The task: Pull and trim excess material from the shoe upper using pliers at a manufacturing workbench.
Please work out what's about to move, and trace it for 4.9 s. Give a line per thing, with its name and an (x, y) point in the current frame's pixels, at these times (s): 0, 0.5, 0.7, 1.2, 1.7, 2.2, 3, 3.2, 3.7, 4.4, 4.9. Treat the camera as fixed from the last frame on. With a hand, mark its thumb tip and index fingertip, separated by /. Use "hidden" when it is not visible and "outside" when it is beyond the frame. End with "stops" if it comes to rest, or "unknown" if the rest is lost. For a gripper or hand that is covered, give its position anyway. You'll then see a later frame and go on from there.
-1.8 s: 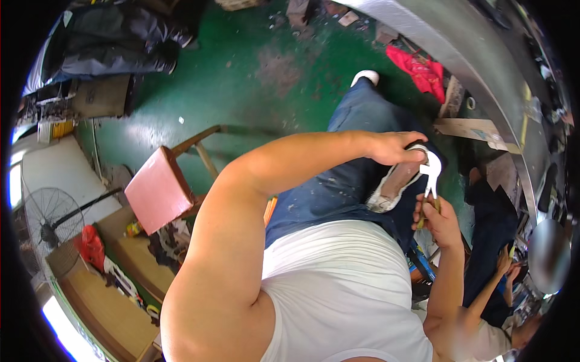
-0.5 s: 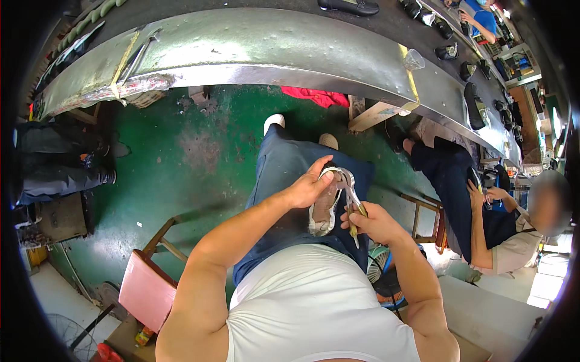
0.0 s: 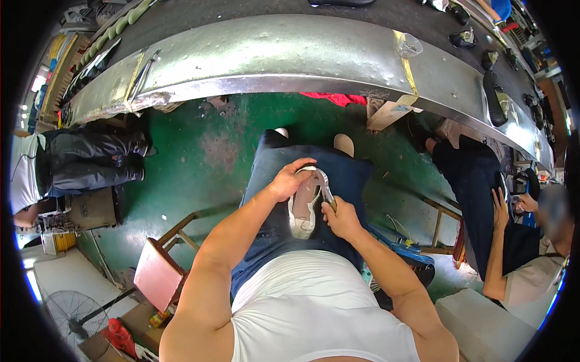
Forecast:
metal lasting pliers: (328, 195) (327, 201) (330, 223) (338, 186) (346, 184) (343, 177) (328, 171) (323, 173) (320, 173) (330, 169) (371, 207)
black loafer on a last: (305, 205) (305, 205) (306, 196) (315, 209) (322, 205) (320, 185) (302, 182) (299, 184) (299, 193) (309, 191) (321, 200)
left hand: (312, 173)/(317, 163) (316, 177)/(319, 166) (310, 181)/(305, 158) (314, 236)/(318, 190) (324, 227)/(326, 177) (317, 225)/(314, 197) (308, 220)/(310, 198) (307, 216)/(305, 213) (288, 198)/(305, 196) (288, 185)/(294, 174) (322, 210)/(313, 176)
right hand: (325, 205)/(329, 210) (329, 222)/(335, 217) (337, 237)/(336, 229) (326, 203)/(327, 194) (333, 199)/(335, 189) (341, 179)/(325, 177) (321, 182)/(307, 169) (315, 185)/(305, 174) (314, 184)/(302, 180) (326, 183)/(310, 177) (361, 225)/(358, 212)

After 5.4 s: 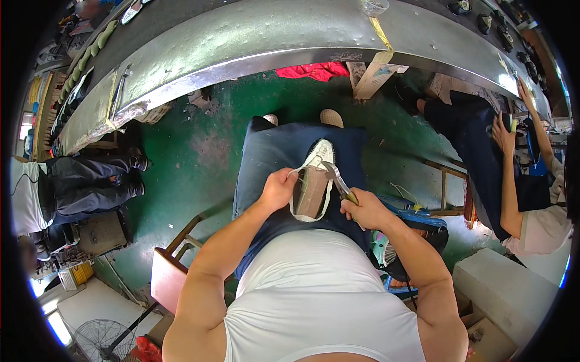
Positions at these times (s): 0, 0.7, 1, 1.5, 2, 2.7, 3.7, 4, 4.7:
metal lasting pliers: (342, 186) (339, 187) (339, 176) (328, 185) (353, 169) (345, 168) (349, 169) (344, 168) (361, 175)
left hand: (298, 175)/(297, 174) (305, 171)/(299, 173) (302, 165)/(304, 168) (306, 164)/(307, 157) (319, 165)/(312, 160) (319, 168)/(319, 164) (316, 167)/(316, 162) (320, 168)/(319, 161) (324, 166)/(320, 163)
right hand: (343, 202)/(346, 205) (344, 203)/(348, 202) (345, 192)/(354, 193) (326, 200)/(332, 201) (351, 184)/(354, 191) (350, 179)/(350, 184) (349, 179)/(354, 186) (357, 181)/(358, 184) (363, 186)/(364, 195)

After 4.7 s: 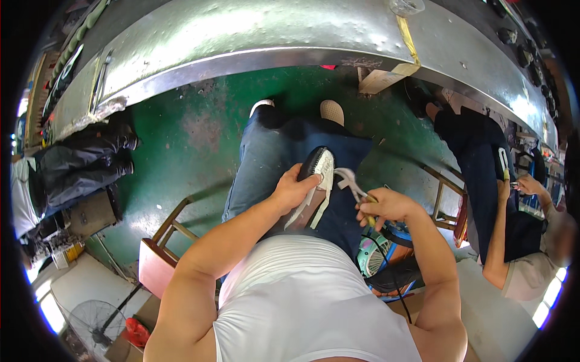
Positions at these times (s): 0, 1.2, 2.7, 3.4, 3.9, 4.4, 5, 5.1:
metal lasting pliers: (357, 191) (334, 214) (359, 199) (334, 207) (321, 209) (313, 211) (330, 198) (330, 193)
left hand: (319, 175)/(314, 168) (309, 208)/(296, 169) (309, 187)/(296, 167) (289, 216)/(305, 185) (299, 220)/(296, 181) (296, 216)/(295, 183) (290, 177)/(294, 174) (291, 180)/(293, 171)
right hand: (358, 205)/(357, 212) (342, 225)/(349, 226) (354, 209)/(348, 211) (341, 226)/(342, 206) (338, 222)/(334, 202) (333, 227)/(337, 221) (338, 217)/(344, 203) (336, 212)/(342, 199)

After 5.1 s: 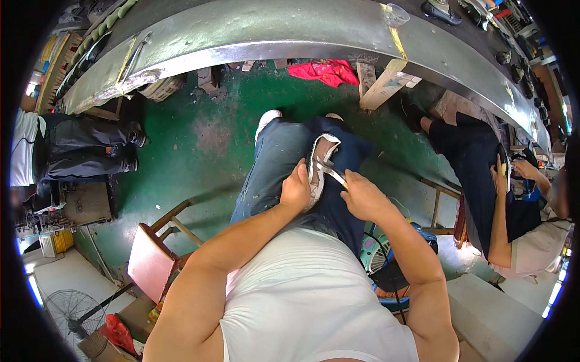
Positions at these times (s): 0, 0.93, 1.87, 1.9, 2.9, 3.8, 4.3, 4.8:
metal lasting pliers: (337, 176) (333, 156) (356, 168) (355, 169) (346, 129) (439, 51) (443, 61) (453, 81)
black loafer on a last: (318, 170) (312, 172) (314, 167) (319, 166) (303, 143) outside outside outside
left hand: (302, 165)/(302, 161) (305, 179)/(295, 159) (313, 175)/(305, 155) (314, 178)/(308, 153) (299, 159)/(302, 124) outside outside outside
right hand: (343, 194)/(349, 182) (336, 167)/(342, 175) (350, 166)/(342, 178) (350, 165)/(341, 177) (320, 158)/(321, 137) (437, 60)/(447, 55) (443, 69)/(454, 66) (449, 87)/(458, 82)

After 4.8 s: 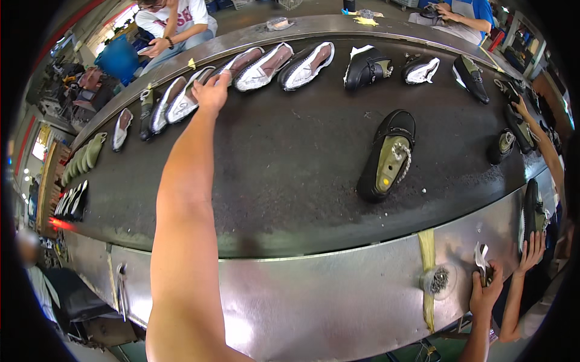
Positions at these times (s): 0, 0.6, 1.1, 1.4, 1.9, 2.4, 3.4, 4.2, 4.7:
metal lasting pliers: (483, 265) (479, 260) (437, 300) (415, 330) outside outside (375, 361) outside outside
black loafer on a last: (264, 67) (260, 89) (195, 326) (203, 338) (203, 338) (203, 338) outside outside outside
black loafer on a last: (237, 65) (233, 81) (161, 278) (171, 290) stops
left hand: (227, 72)/(218, 76) (250, 100)/(235, 106) (195, 315)/(184, 298) (230, 351)/(214, 340) outside outside outside outside outside
right hand: (478, 276)/(489, 264) (476, 272)/(487, 262) (435, 304)/(444, 293) (360, 359)/(367, 348) outside outside outside outside outside

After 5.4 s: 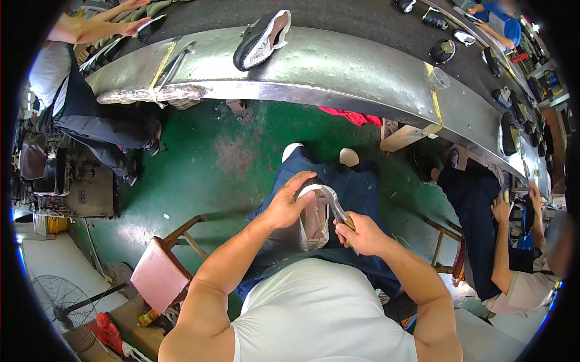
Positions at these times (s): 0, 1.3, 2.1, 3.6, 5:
metal lasting pliers: (339, 212) (366, 189) (372, 234) (356, 215) (371, 234)
black loafer on a last: (314, 215) (344, 215) (350, 223) stops
left hand: (311, 193)/(313, 174) (344, 203)/(336, 176) (330, 247)/(326, 210) (336, 239)/(343, 218) (345, 224)/(338, 201)
right hand: (336, 229)/(334, 227) (348, 219)/(360, 201) (375, 247)/(376, 241) (360, 227)/(365, 228) (372, 252)/(371, 241)

